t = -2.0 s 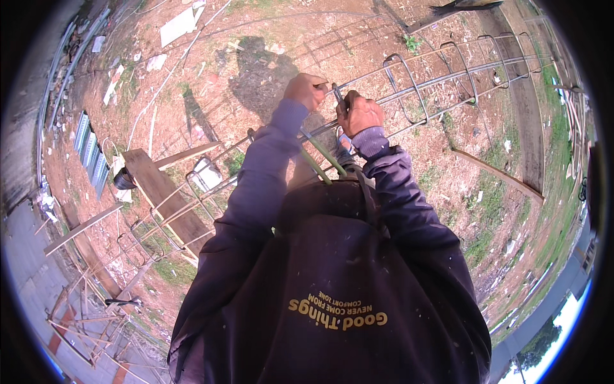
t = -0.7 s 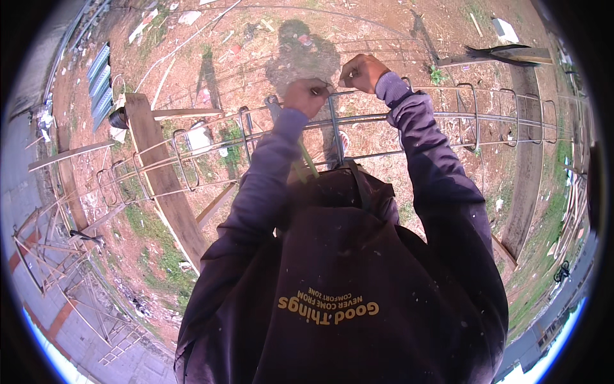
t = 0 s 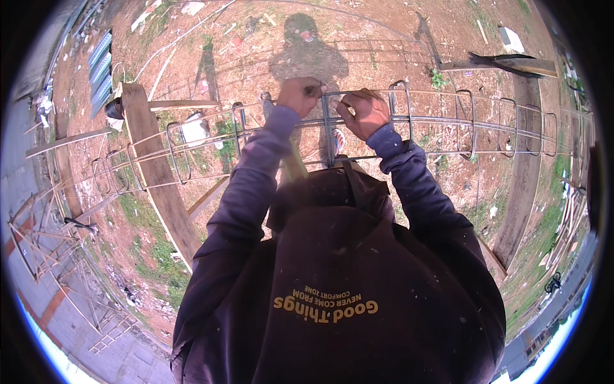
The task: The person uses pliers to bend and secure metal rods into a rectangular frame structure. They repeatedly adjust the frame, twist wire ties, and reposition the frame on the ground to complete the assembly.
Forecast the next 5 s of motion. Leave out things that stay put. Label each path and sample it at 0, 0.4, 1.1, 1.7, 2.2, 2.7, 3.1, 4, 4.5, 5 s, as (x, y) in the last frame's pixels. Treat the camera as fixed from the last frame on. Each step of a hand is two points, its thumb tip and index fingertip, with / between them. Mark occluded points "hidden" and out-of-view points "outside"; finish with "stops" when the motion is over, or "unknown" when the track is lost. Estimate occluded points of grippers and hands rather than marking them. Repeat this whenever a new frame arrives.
green-handled pliers: (291, 156) (291, 156) (291, 156) (291, 156) (286, 141) (386, 149) (376, 96) (361, 58) (359, 58) (372, 92)
thin tie wire: (327, 95) (326, 95) (322, 76) (321, 88) (323, 88) (328, 87) (328, 90) (333, 88) stops
left hand: (325, 89)/(321, 88) (325, 87)/(320, 87) (327, 94)/(323, 82) (324, 93)/(324, 90) (325, 83)/(327, 79) (321, 95)/(332, 80) (321, 93)/(328, 84) (329, 98)/(332, 86) (330, 98)/(336, 83) (331, 100)/(336, 90)
right hand: (339, 102)/(347, 104) (326, 110)/(326, 102) (321, 64)/(325, 60) (336, 73)/(322, 88) (288, 162)/(296, 119) (386, 168)/(376, 159) (402, 98)/(383, 82) (386, 51)/(354, 59) (384, 51)/(352, 64) (376, 98)/(385, 97)

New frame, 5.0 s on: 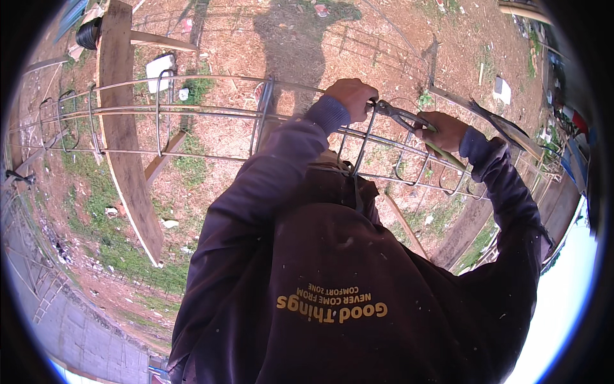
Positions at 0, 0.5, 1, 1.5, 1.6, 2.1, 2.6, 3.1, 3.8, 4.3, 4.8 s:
green-handled pliers: (414, 127) (411, 117) (419, 119) (416, 103) (421, 111) (434, 94) (435, 124) (434, 109) (431, 89) (427, 87) (437, 85)
left hand: (366, 109)/(372, 101) (364, 108)/(369, 101) (365, 109)/(372, 99) (364, 106)/(369, 99) (364, 107)/(370, 98) (424, 98)/(412, 77) (420, 107)/(412, 96) (422, 80)/(408, 58) (402, 87)/(402, 74) (402, 90)/(397, 83) (427, 94)/(423, 84)
right hand: (416, 133)/(421, 135) (430, 131)/(432, 108) (428, 146)/(438, 134) (435, 118)/(439, 102) (427, 105)/(451, 118) (424, 63)/(435, 69) (467, 91)/(460, 82) (448, 29)/(448, 49) (450, 39)/(451, 44) (451, 35)/(455, 35) (460, 51)/(455, 56)

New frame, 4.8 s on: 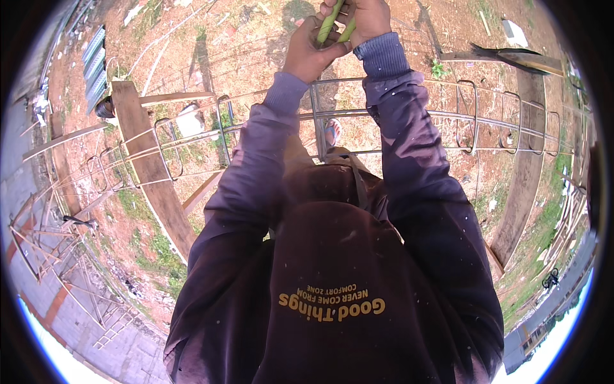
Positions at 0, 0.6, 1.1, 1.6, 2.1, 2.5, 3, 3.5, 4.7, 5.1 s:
green-handled pliers: (332, 29) (355, 47) (349, 47) (338, 39) (333, 57) (389, 87) (345, 78) (357, 109) stops
left hand: (345, 44)/(342, 38) (257, 36)/(272, 40) (290, 25)/(306, 36) (299, 24)/(310, 37) (259, 41)/(270, 43) (273, 55)/(286, 66) (246, 23)/(255, 26) (225, 95)/(239, 92) (198, 150)/(196, 135) (210, 96)/(209, 99)
right hand: outside (388, 24)/outside (371, 12)/(358, 3) outside (370, 25)/outside (395, 23)/(393, 43) (335, 73)/(359, 59) (274, 133)/(272, 109) (225, 173)/(228, 171) (224, 122)/(230, 122)

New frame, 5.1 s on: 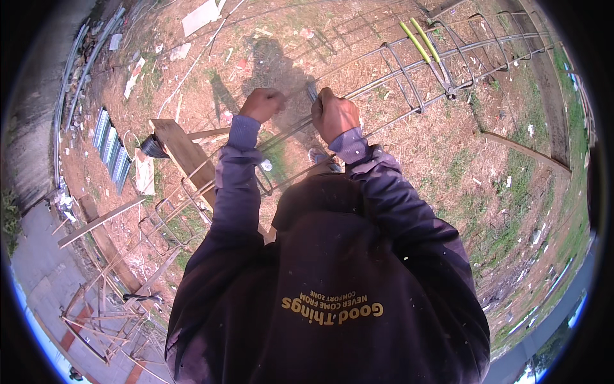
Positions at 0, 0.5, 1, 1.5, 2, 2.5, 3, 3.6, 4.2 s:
thin tie wire: (299, 96) (295, 95) (300, 92) (304, 93) (309, 86) (305, 88) stops
left hand: (284, 92)/(280, 99) (290, 85)/(292, 98) (293, 89)/(294, 89) (299, 90)/(301, 87) (306, 82)/(306, 76) (306, 81)/(304, 81) (310, 89)/(303, 86) (300, 88)/(298, 98) (307, 88)/(301, 88)
right hand: (318, 104)/(324, 103) (302, 112)/(308, 112) (308, 113)/(314, 109) (309, 115)/(309, 109) (309, 110)/(316, 102) (315, 112)/(318, 108) (322, 104)/(323, 95) (310, 102)/(315, 102) (306, 101)/(314, 99)

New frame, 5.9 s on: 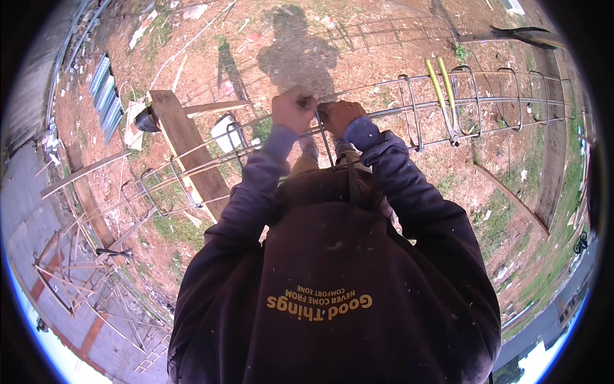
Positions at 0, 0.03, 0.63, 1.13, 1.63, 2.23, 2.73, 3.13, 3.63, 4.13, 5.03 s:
green-handled pliers: (444, 99) (444, 99) (444, 99) (444, 99) (444, 99) (444, 92) (423, 75) (357, 57) (332, 47) (325, 40) (292, 47)
thin tie wire: (317, 104) (317, 104) (319, 95) (315, 84) (312, 85) (314, 91) (315, 90) (313, 88) (310, 85) (308, 83) hidden
left hand: (314, 96)/(310, 95) (314, 95)/(311, 94) (315, 93)/(312, 92) (316, 96)/(315, 91) (316, 86)/(313, 78) (310, 85)/(304, 87) (310, 84)/(301, 86) (310, 88)/(301, 79) (312, 75)/(300, 69) (309, 71)/(292, 58) outside/(296, 0)
right hand: (318, 114)/(323, 112) (318, 114)/(323, 112) (334, 111)/(326, 102) (321, 80)/(323, 74) (312, 93)/(315, 88) (441, 106)/(458, 83) (416, 78)/(420, 60) (350, 59)/(356, 32) (325, 46)/(342, 27) (317, 30)/(310, 37) (269, 55)/(279, 46)

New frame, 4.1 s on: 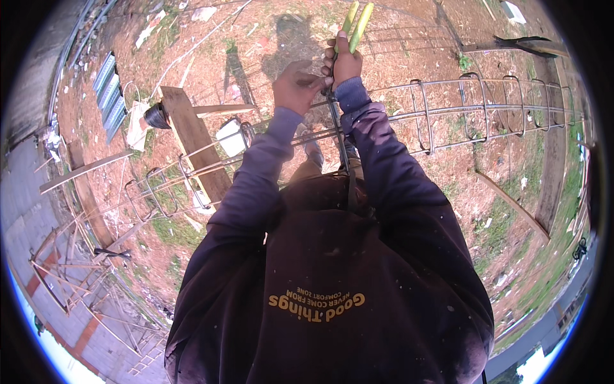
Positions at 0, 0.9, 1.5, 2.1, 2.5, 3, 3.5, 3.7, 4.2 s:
green-handled pliers: (345, 48) (320, 51) (364, 150) (323, 45) (320, 79) (316, 80) (315, 52) (287, 22) (315, 47)
left hand: (327, 78)/(310, 64) outside/(323, 6) (404, 159)/(373, 131) (348, 30)/(328, 45) (364, 71)/(340, 64) (346, 59)/(326, 70) (324, 26)/(315, 32) (299, 3)/(290, 22) (304, 8)/(295, 21)
right hand: (336, 37)/(328, 45) (290, 59)/(300, 51) (320, 119)/(320, 105) (291, 75)/(301, 65) (296, 103)/(296, 90) (296, 93)/(302, 80) (292, 100)/(287, 85) (277, 69)/(291, 50) (285, 95)/(292, 85)

